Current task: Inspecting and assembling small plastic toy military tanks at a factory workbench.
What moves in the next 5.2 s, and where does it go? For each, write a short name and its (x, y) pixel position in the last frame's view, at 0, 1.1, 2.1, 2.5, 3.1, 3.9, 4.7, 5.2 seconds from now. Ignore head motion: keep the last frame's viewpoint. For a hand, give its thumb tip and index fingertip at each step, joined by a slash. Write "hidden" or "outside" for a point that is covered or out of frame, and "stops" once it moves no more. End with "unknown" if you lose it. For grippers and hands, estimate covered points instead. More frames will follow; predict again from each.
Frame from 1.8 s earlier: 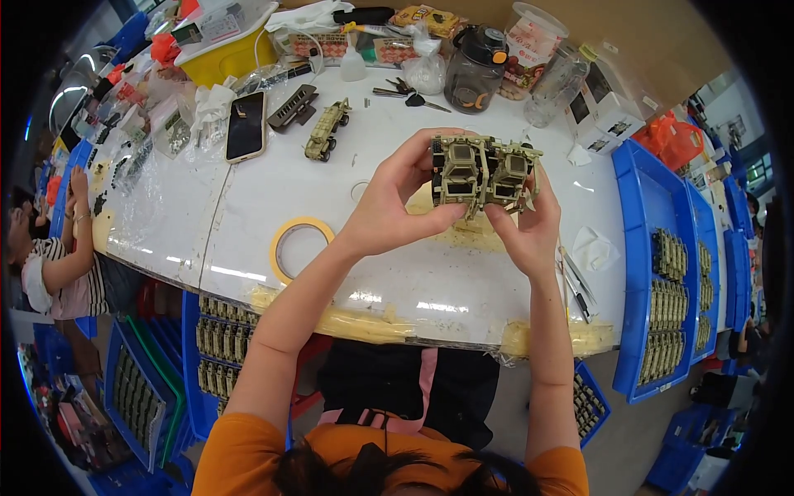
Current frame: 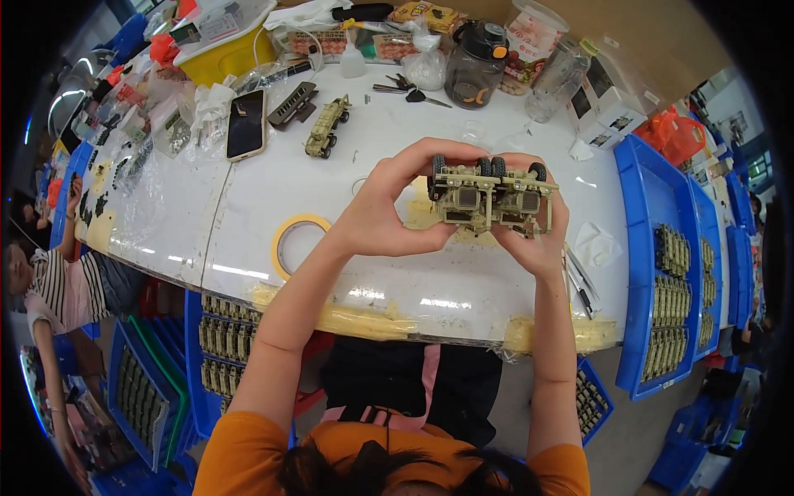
olive green toy armored truck: (463, 193) (462, 191) (460, 183) (457, 169) (454, 166) (446, 158) stops
olive green toy armored truck: (521, 198) (520, 196) (518, 188) (507, 171) (501, 169) (510, 167) stops
left hand: (448, 227)/(478, 158) (447, 225)/(476, 157) (453, 219)/(474, 147) (458, 199)/(459, 140) (456, 187)/(456, 141) (451, 185)/(457, 128) (447, 190)/(449, 126) (451, 197)/(452, 131)
right hand: (485, 223)/(499, 169) (483, 226)/(499, 174) (483, 224)/(500, 175) (484, 206)/(496, 166) (485, 200)/(491, 167) (490, 205)/(500, 160) (494, 211)/(503, 162) (491, 212)/(502, 163)

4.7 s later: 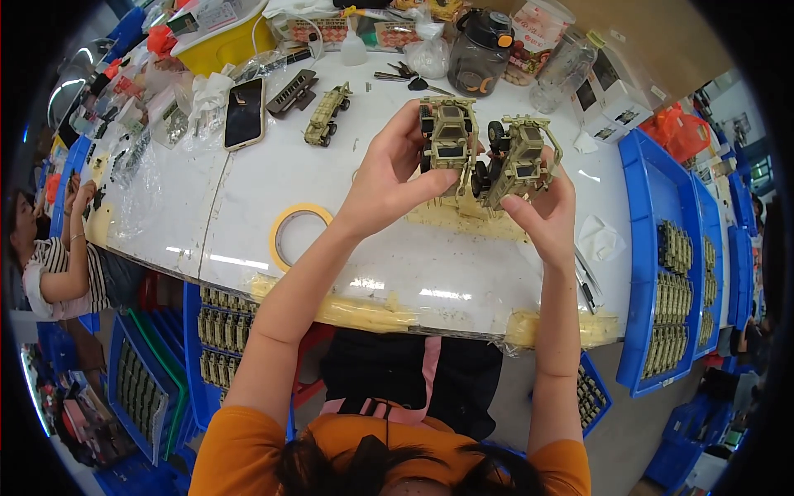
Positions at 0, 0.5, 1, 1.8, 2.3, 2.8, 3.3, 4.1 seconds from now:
olive green toy armored truck: (519, 161) (517, 162) (511, 160) (502, 156) (499, 153) (491, 152) (499, 156) (502, 147)
left hand: (451, 180)/(454, 114) (455, 187)/(457, 119) (452, 176)/(455, 119) (442, 160)/(451, 119) (444, 153)/(448, 115) (443, 146)/(447, 112) (446, 148)/(447, 110) (433, 164)/(433, 85)
right hand: (498, 202)/(509, 152) (496, 203)/(508, 153) (493, 196)/(501, 154) (498, 195)/(495, 147) (505, 198)/(495, 148) (499, 204)/(494, 146) (486, 211)/(493, 148) (496, 188)/(502, 137)

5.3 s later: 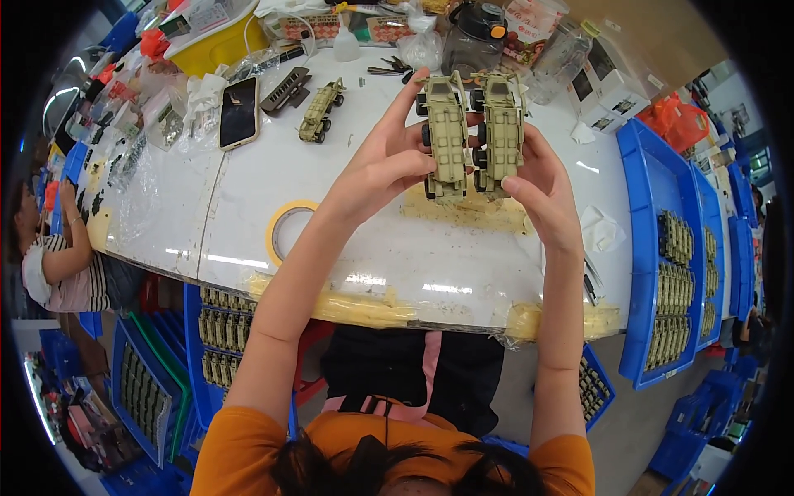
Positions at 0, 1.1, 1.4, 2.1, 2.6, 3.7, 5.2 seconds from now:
olive green toy armored truck: (445, 136) (451, 138) (449, 133) (455, 140) (459, 139) stops
olive green toy armored truck: (500, 135) (523, 134) (527, 137) stops
left hand: (430, 162)/(433, 74) (453, 161)/(429, 91) (454, 163)/(430, 91) (461, 168)/(441, 92) (446, 151)/(442, 92) (456, 162)/(448, 96) (452, 152)/(446, 98)
right hand: (502, 185)/(501, 122) (531, 170)/(507, 124) (537, 164)/(509, 122) (536, 177)/(501, 129) (539, 175)/(505, 126) (539, 175)/(511, 138) (538, 171)/(509, 134)

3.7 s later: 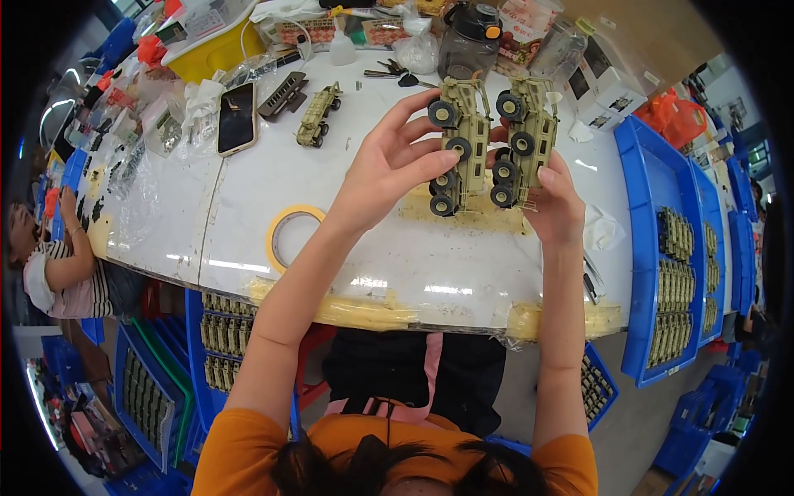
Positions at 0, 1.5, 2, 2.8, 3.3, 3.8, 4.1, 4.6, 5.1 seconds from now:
olive green toy armored truck: (462, 146) (459, 145) (457, 145) (459, 145) (458, 145) (458, 144) (454, 142) (424, 153) (433, 152)
olive green toy armored truck: (526, 144) (524, 143) (522, 142) (523, 143) (524, 142) (529, 142) (529, 140) (528, 136) (535, 130)
left hand: (452, 164)/(444, 98) (448, 154)/(441, 100) (446, 154)/(442, 100) (447, 153)/(440, 99) (448, 153)/(440, 98) (444, 154)/(440, 99) (439, 148)/(439, 100) (421, 134)/(451, 119) (427, 136)/(455, 126)
right hand: (536, 175)/(507, 138) (535, 170)/(506, 134) (534, 170)/(505, 137) (537, 171)/(504, 132) (540, 173)/(503, 132) (544, 171)/(505, 123) (542, 170)/(506, 122) (550, 153)/(505, 113) (558, 150)/(515, 114)

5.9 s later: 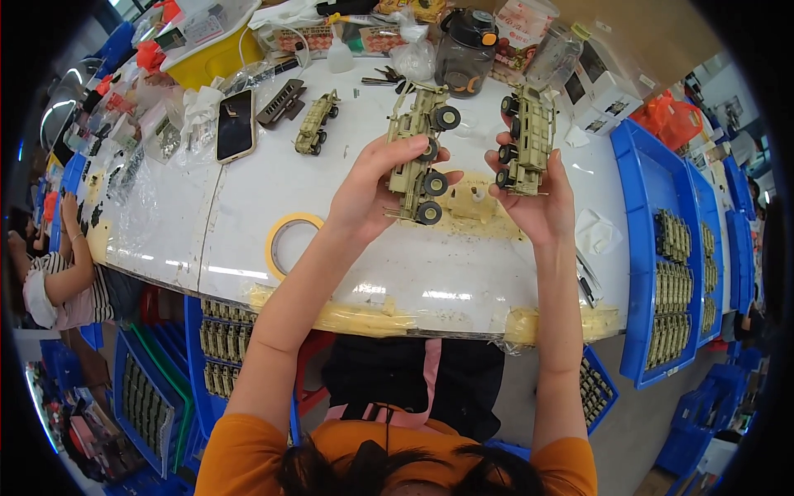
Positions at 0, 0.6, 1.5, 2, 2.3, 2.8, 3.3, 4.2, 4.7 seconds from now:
olive green toy armored truck: (419, 155) (444, 150) (435, 150) (436, 145) (435, 144) stops
olive green toy armored truck: (527, 141) (525, 153) (496, 154) (501, 153) stops
left hand: (413, 142)/(432, 132) (436, 148)/(450, 134) (431, 155)/(436, 127) (431, 156)/(435, 128) (433, 154)/(438, 129) (435, 151)/(441, 130) (427, 144)/(440, 132) (412, 129)/(439, 128) (406, 123)/(439, 128)
right hand: (549, 145)/(506, 119) (535, 154)/(515, 124) (481, 190)/(515, 108) (482, 190)/(519, 107) stops

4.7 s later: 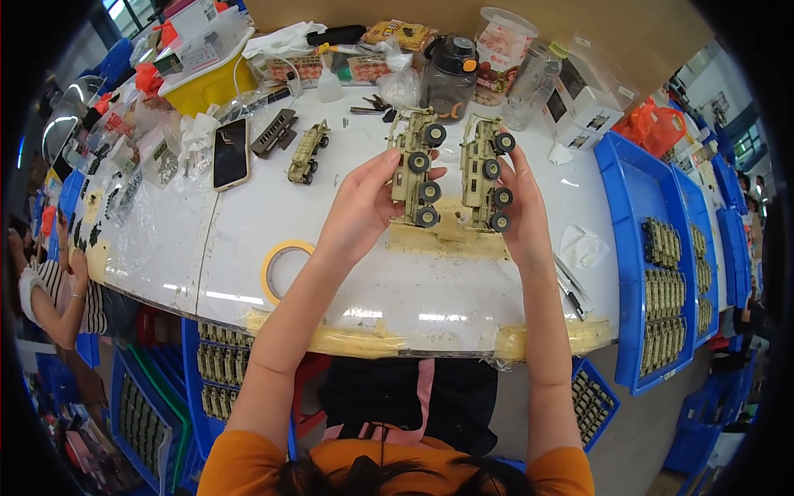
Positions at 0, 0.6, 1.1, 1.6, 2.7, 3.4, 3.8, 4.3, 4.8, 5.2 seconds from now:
olive green toy armored truck: (416, 166) (415, 166) (414, 164) (415, 163) hidden (420, 175) (420, 169) (437, 175) stops
olive green toy armored truck: (485, 172) (488, 170) (487, 170) (487, 167) hidden (494, 166) (505, 178) (515, 165) (506, 179) (501, 176)

